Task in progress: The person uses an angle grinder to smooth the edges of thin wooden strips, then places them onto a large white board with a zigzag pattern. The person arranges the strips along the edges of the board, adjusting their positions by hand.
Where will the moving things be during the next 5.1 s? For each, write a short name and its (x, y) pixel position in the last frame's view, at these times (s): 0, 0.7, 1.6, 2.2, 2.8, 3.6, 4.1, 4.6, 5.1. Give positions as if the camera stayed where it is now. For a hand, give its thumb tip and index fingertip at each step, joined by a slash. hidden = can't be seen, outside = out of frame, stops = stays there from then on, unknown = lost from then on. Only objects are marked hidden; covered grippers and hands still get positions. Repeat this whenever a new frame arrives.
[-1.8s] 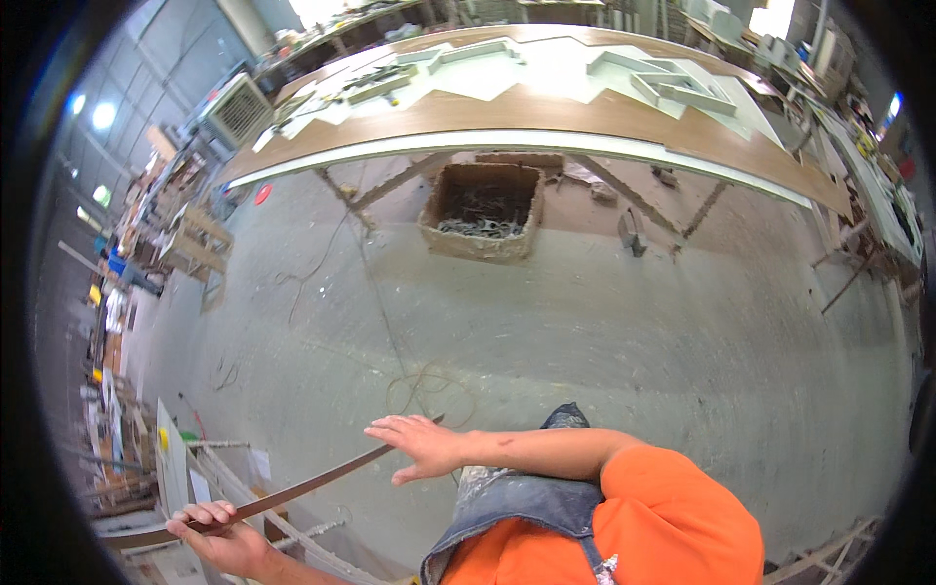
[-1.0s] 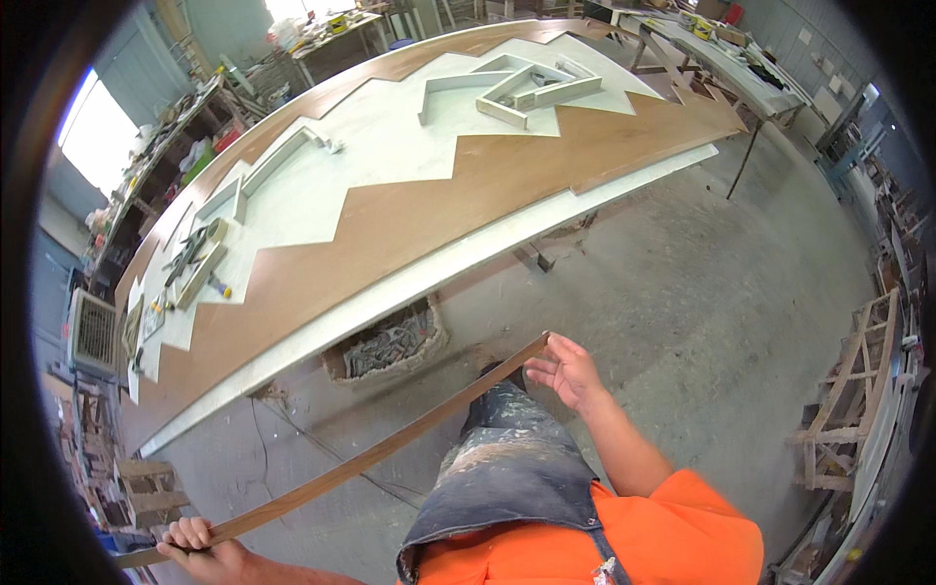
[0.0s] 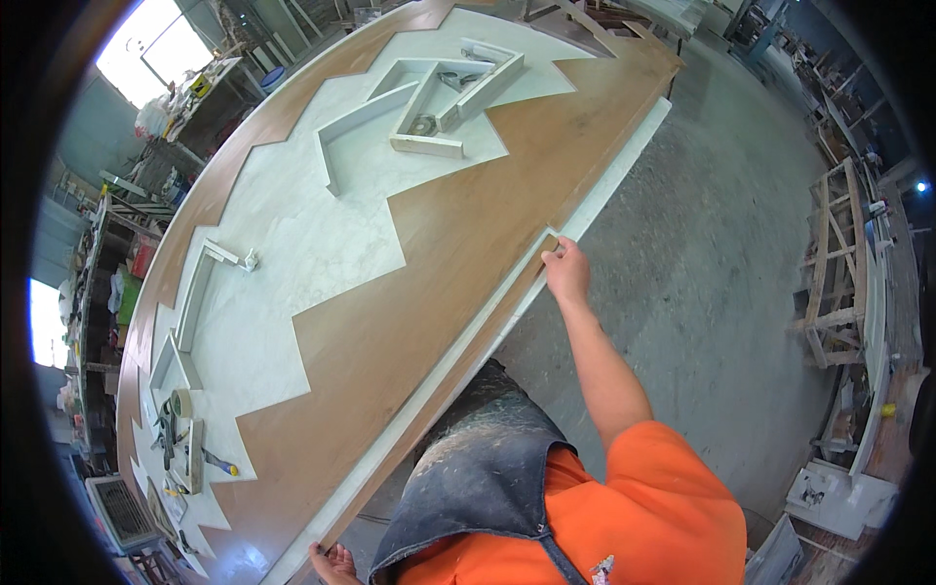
long thin brown wooden strip: (430, 401) (426, 401) (426, 402) (433, 399) (328, 499) stops
left hand: (309, 538)/(323, 537) (303, 524)/(312, 528) (302, 523)/(316, 528) (306, 524)/(323, 533) (409, 559)/(421, 560) (660, 581)/(662, 575) (720, 577)/(724, 572) (732, 577)/(735, 575) outside
right hand: (544, 254)/(559, 240) (545, 247)/(561, 236) (547, 246)/(563, 235) (548, 246)/(566, 235) (538, 288)/(540, 268) outside outside outside outside

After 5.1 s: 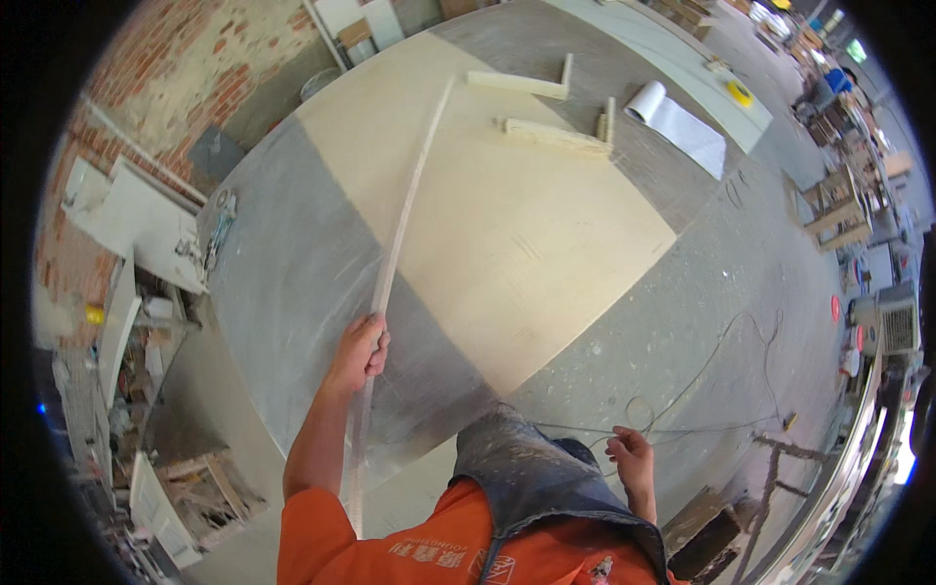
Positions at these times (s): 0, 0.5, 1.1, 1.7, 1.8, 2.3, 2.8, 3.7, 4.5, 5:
long thin brown wooden strip: (385, 285) (715, 260) (861, 352) (856, 357) (853, 361) (838, 381) (830, 391) (825, 400) (821, 399) (844, 379)
left hand: (381, 316)/(387, 327) (770, 180)/(763, 218) (912, 319)/(907, 340) (885, 278)/(885, 287) (882, 280)/(882, 289) (866, 299)/(864, 304) (860, 316)/(857, 320) (861, 321)/(859, 325) (861, 323)/(859, 327) (864, 331)/(860, 331)
right hand: (612, 442)/(613, 431) (686, 443)/(690, 428) (780, 450)/(782, 445) (827, 453)/(830, 458) (831, 452)/(834, 456) (833, 457)/(836, 462) (829, 458)/(827, 468) (826, 463)/(824, 474) (825, 465)/(822, 476) (815, 469)/(811, 479)

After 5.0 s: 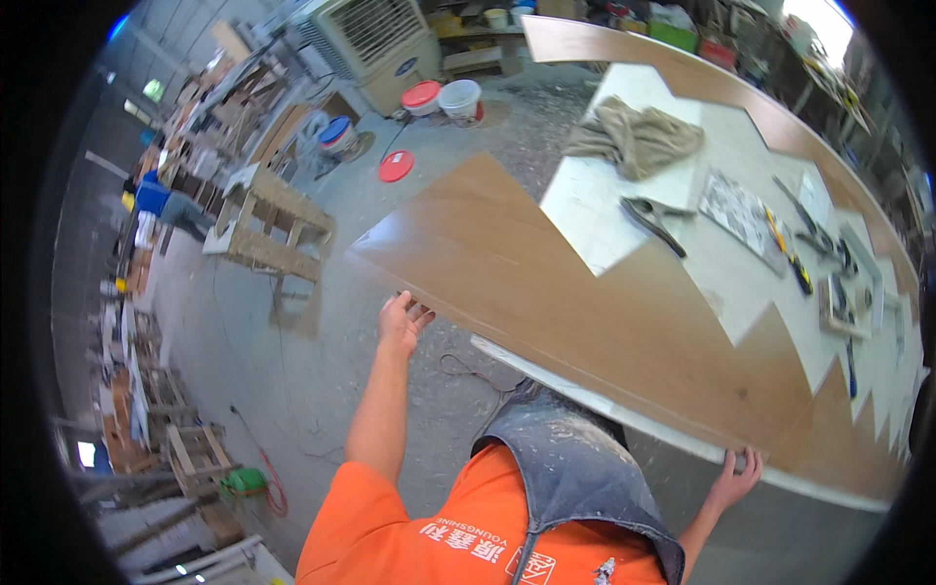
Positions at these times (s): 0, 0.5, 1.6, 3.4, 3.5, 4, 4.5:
long thin brown wooden strip: (837, 484) (837, 484) (837, 484) (833, 441) (833, 441) (837, 443) (754, 405)
long thin brown wooden strip: (541, 357) (556, 358) (634, 368) (674, 398) (677, 398) (697, 401) (737, 429)
left hand: (405, 293)/(408, 287) (360, 268)/(350, 256) (568, 310)/(575, 287) (731, 426)/(747, 416) (731, 425)/(747, 415) (732, 425)/(746, 415) (787, 439)/(801, 427)
right hand: (733, 454)/(748, 450) (749, 454)/(764, 450) (789, 444)/(792, 448) (811, 433)/(813, 446) (812, 433)/(815, 446) (815, 432)/(818, 444) (808, 461)/(811, 457)

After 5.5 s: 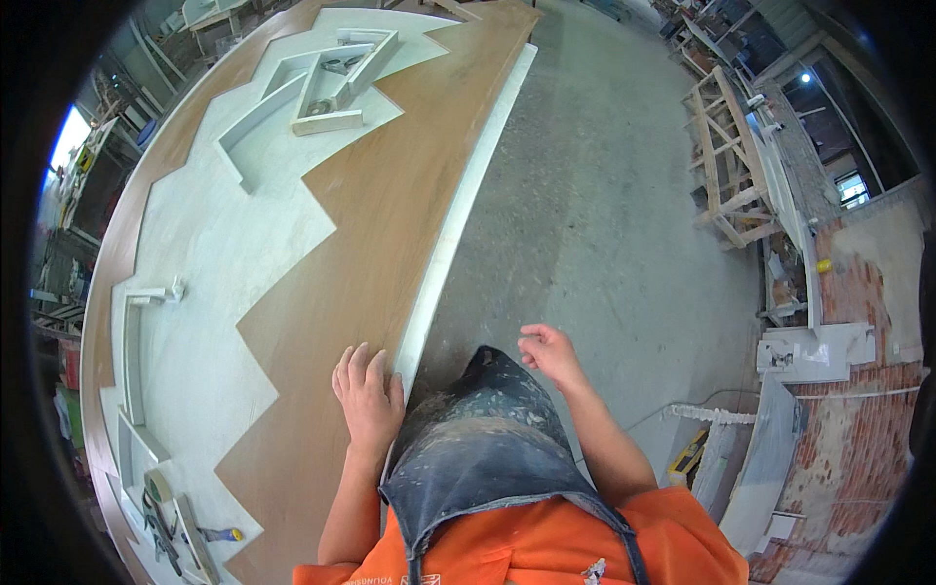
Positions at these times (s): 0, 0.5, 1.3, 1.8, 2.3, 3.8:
left hand: (392, 379)/(380, 354) (420, 289)/(402, 268) (429, 265)/(410, 253) (539, 336)/(528, 349) (610, 340)/(610, 340) outside
right hand: (519, 341)/(519, 332) (495, 182)/(491, 182) (497, 151)/(491, 150) (601, 44)/(591, 33) (798, 225)/(815, 227) (415, 521)/(410, 515)

